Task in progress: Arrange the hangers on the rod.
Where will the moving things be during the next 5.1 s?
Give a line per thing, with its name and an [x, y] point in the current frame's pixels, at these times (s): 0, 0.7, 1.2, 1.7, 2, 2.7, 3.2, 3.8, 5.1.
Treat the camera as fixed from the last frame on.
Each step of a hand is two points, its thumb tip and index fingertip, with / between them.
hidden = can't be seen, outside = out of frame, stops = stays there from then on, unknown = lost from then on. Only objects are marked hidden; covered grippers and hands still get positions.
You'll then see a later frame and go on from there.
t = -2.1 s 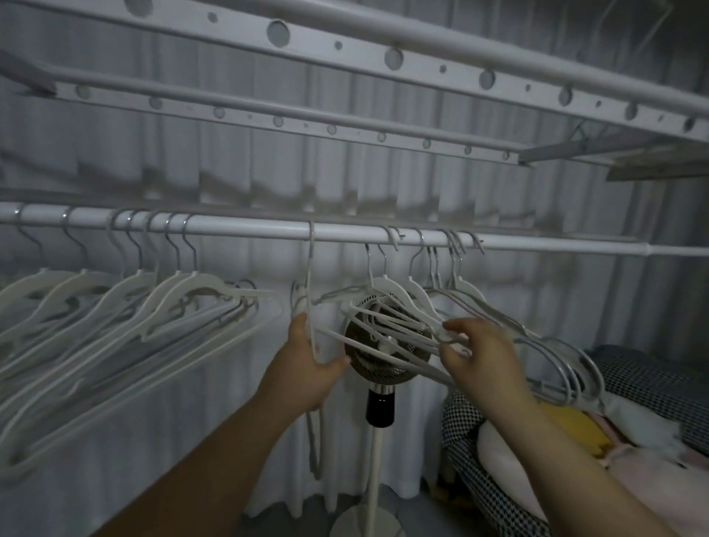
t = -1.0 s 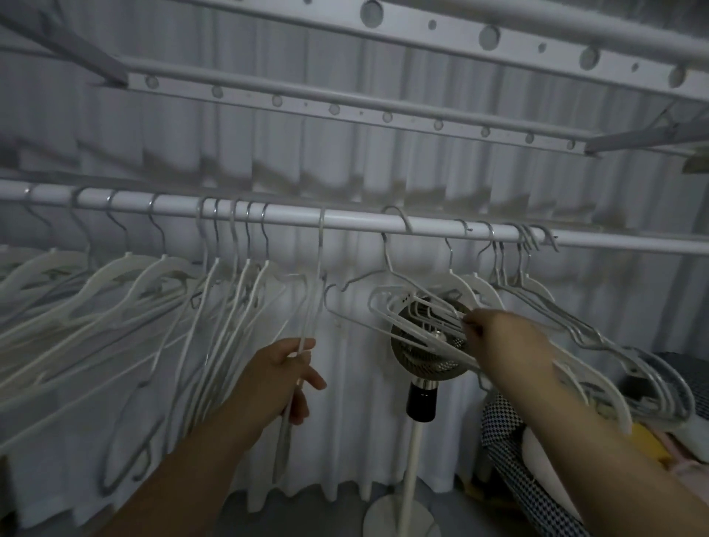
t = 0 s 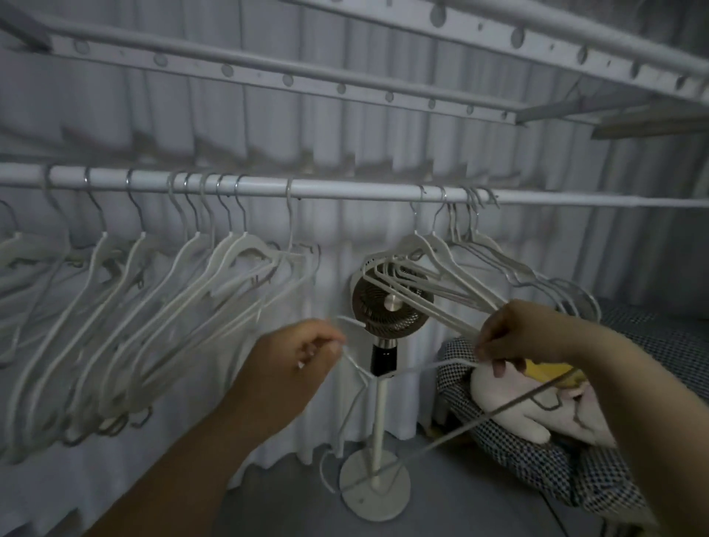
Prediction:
thin gray wire hanger: [427, 410] [456, 447] [294, 420] [313, 347] [326, 312] [308, 304] [325, 296] stops
white plastic hanger with metal hook: [438, 282] [438, 282] [438, 282] [411, 293] [431, 285] [426, 282] [397, 326] [480, 431] [348, 388]
white plastic hanger with metal hook: [456, 282] [456, 282] [456, 282] [456, 282] [456, 282] [456, 282] [456, 282] [456, 282] [445, 292]
left hand: [341, 346]/[352, 347] [388, 428]/[413, 468] [303, 389]/[327, 406] [331, 292]/[349, 300] [332, 251]/[355, 261] [322, 254]/[333, 261] [299, 256]/[310, 252] [419, 386]/[422, 366] [371, 343]/[378, 355]
right hand: [471, 352]/[480, 363] [576, 371]/[578, 381] [422, 316]/[452, 275] [381, 314]/[391, 273] [447, 309]/[440, 273] [459, 291]/[450, 284] [425, 305]/[416, 303] [604, 402]/[600, 403] [498, 313]/[507, 290]

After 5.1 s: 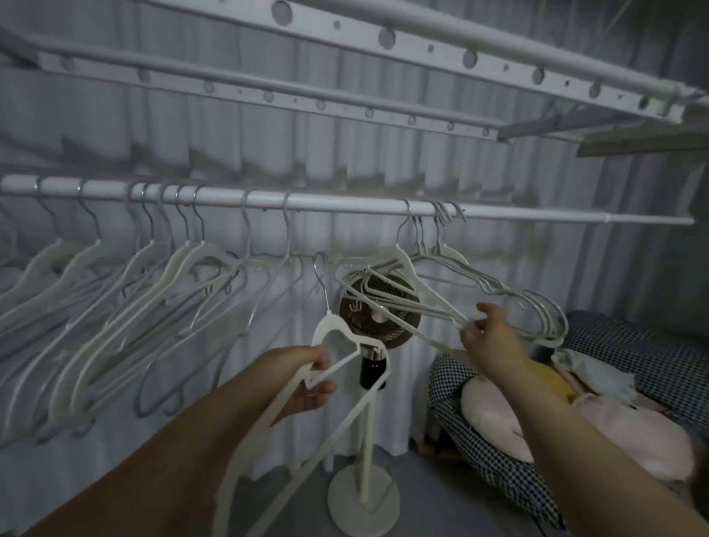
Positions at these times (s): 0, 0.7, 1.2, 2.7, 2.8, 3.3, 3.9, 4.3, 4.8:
white plastic hanger with metal hook: [316, 399] [331, 318] [325, 314] [299, 302] stops
white plastic hanger with metal hook: [415, 304] [416, 301] [413, 303] [404, 301] [395, 295] [363, 290] [323, 288] [303, 293] [325, 296]
thin gray wire hanger: hidden hidden [456, 293] [465, 296] [462, 293] [444, 294] [412, 277] [400, 308] [440, 391]
left hand: [328, 353]/[331, 364] [342, 261]/[348, 269] [340, 264]/[345, 269] [412, 319]/[395, 302] [397, 313]/[390, 300] [358, 304]/[362, 300] [315, 302]/[321, 305] [295, 312]/[300, 308] [327, 336]/[308, 300]
right hand: [462, 326]/[474, 303] [439, 326]/[434, 329] [433, 331]/[428, 334] [499, 309]/[501, 305] [497, 314]/[504, 308] [493, 338]/[489, 321] [452, 271]/[445, 269] [433, 289]/[425, 292] [473, 358]/[467, 358]

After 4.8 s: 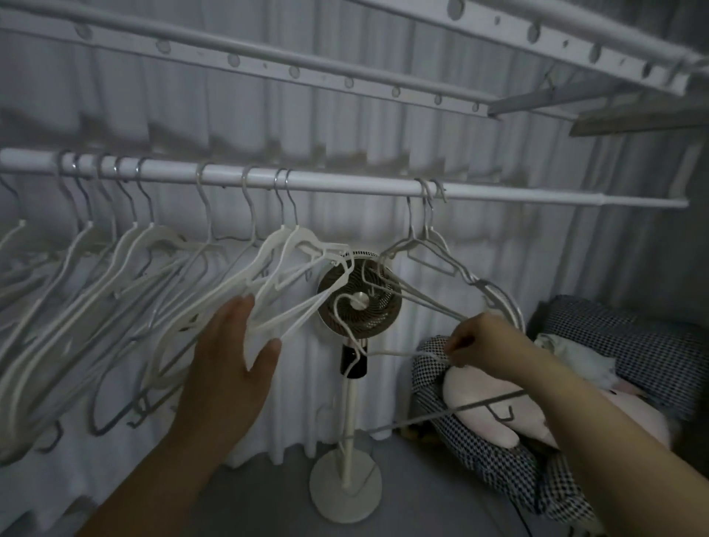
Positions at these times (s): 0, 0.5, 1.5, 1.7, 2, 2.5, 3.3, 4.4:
thin gray wire hanger: [410, 387] [508, 482] [340, 385] [350, 338] [359, 313] [372, 312] [327, 306] [300, 291]
thin gray wire hanger: [432, 282] [432, 282] [432, 282] [432, 282] [422, 276] [419, 281] [411, 278] [423, 355]
left hand: [275, 332]/[254, 290] [416, 455]/[399, 417] [345, 326]/[364, 333] [358, 293]/[373, 300] [365, 256]/[380, 263] [372, 251]/[385, 253] [330, 248]/[344, 251] [367, 294]/[376, 293]
right hand: [446, 353]/[439, 352] [622, 437]/[635, 450] [486, 278]/[491, 242] [490, 276]/[498, 242] [486, 278]/[487, 258] [463, 281]/[452, 279] [456, 277]/[445, 279] [463, 335]/[463, 340]

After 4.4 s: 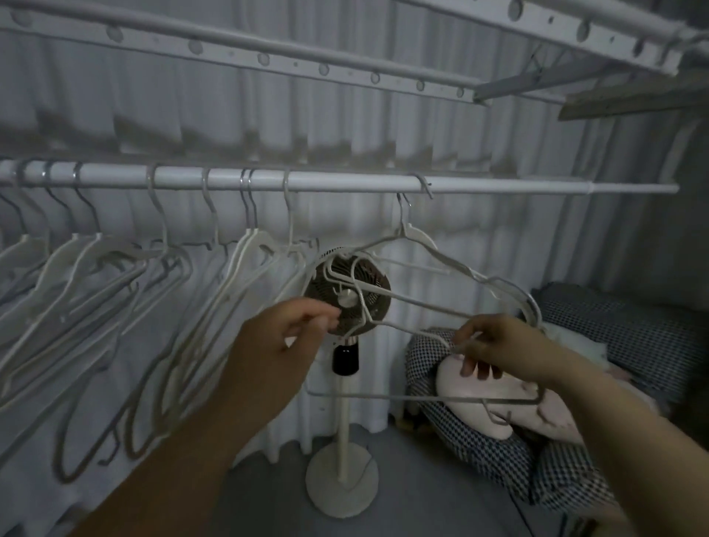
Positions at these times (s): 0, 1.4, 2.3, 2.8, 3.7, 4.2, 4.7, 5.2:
thin gray wire hanger: [410, 363] [409, 460] [349, 308] [323, 316] [331, 311] stops
thin gray wire hanger: [427, 277] [427, 277] [425, 282] [430, 280] [402, 318] [505, 442] outside outside
left hand: [335, 316]/[346, 313] [428, 388]/[448, 394] [355, 242]/[372, 241] [334, 254]/[344, 254] [309, 302]/[303, 282] [492, 403]/[486, 404] [627, 521]/outside outside
right hand: [450, 344]/[450, 349] [568, 324]/[562, 301] [483, 275]/[472, 280] [487, 273]/[478, 273] [429, 284]/[419, 283] [570, 380]/[572, 388] outside outside/[705, 435]

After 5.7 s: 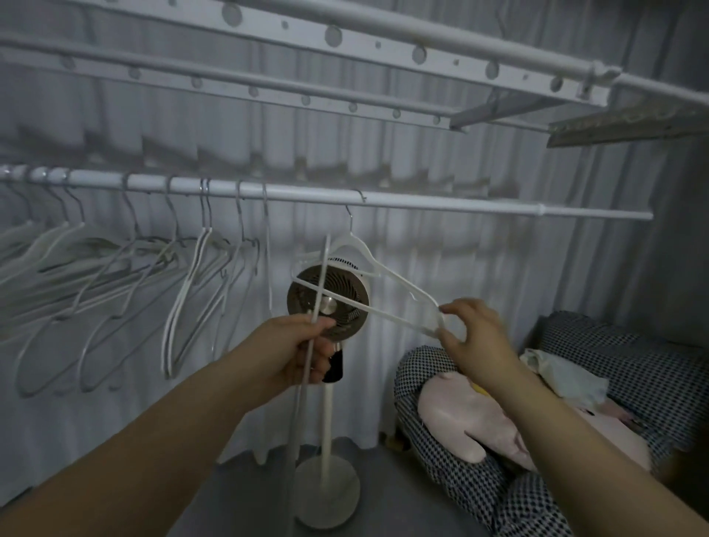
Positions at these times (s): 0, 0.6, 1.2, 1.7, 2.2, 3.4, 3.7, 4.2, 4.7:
thin gray wire hanger: [305, 382] [292, 303] [293, 299] [279, 298] [256, 291] stops
white plastic hanger with metal hook: [366, 286] [372, 288] [368, 288] [364, 273] [395, 336] [355, 327] [322, 307] [322, 302] [330, 309]
left hand: [331, 322]/[340, 327] [301, 238]/[310, 235] [297, 237]/[304, 240] [286, 244]/[272, 229] [368, 299]/[385, 300] [354, 301]/[369, 307] [341, 267]/[348, 268] [338, 271]/[347, 273] [338, 285]/[342, 290]
right hand: [438, 326]/[438, 304] [405, 290]/[410, 271] [401, 279]/[391, 277] [398, 255]/[392, 253] [440, 314]/[441, 317] [436, 275]/[439, 255] [385, 262]/[384, 253] [361, 245]/[354, 246] [336, 249]/[343, 231]

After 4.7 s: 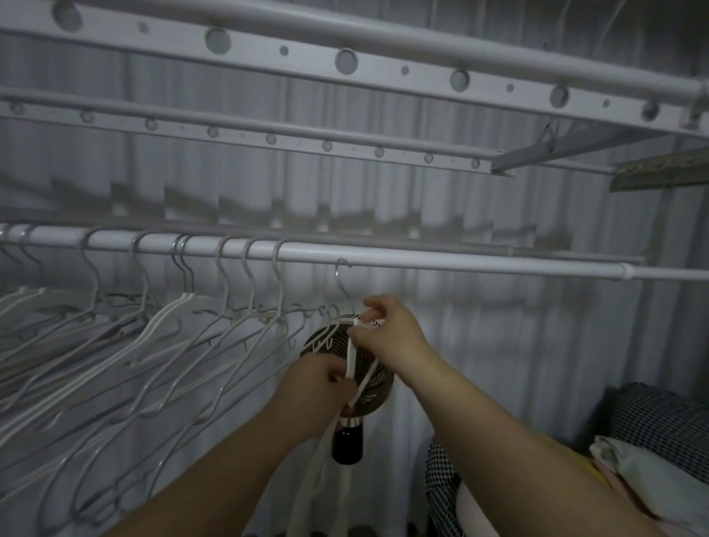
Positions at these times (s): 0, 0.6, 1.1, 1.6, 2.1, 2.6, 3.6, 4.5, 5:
white plastic hanger with metal hook: [343, 393] [353, 380] [348, 379] [423, 362] [637, 360] [697, 345] outside outside hidden
left hand: [348, 380]/[354, 387] [358, 345]/[365, 360] [317, 306]/[329, 298] [365, 316]/[365, 297] [582, 308]/[561, 292] [612, 289]/[603, 258] [600, 295]/[591, 269] [498, 296]/[479, 297] [176, 290]/[188, 273]
right hand: [347, 325]/[359, 298] [369, 300]/[370, 295] [353, 337]/[372, 318] [441, 368]/[435, 376] [650, 360]/[648, 366] [698, 346]/[698, 350] outside [596, 300]/[604, 295] [285, 338]/[297, 320]

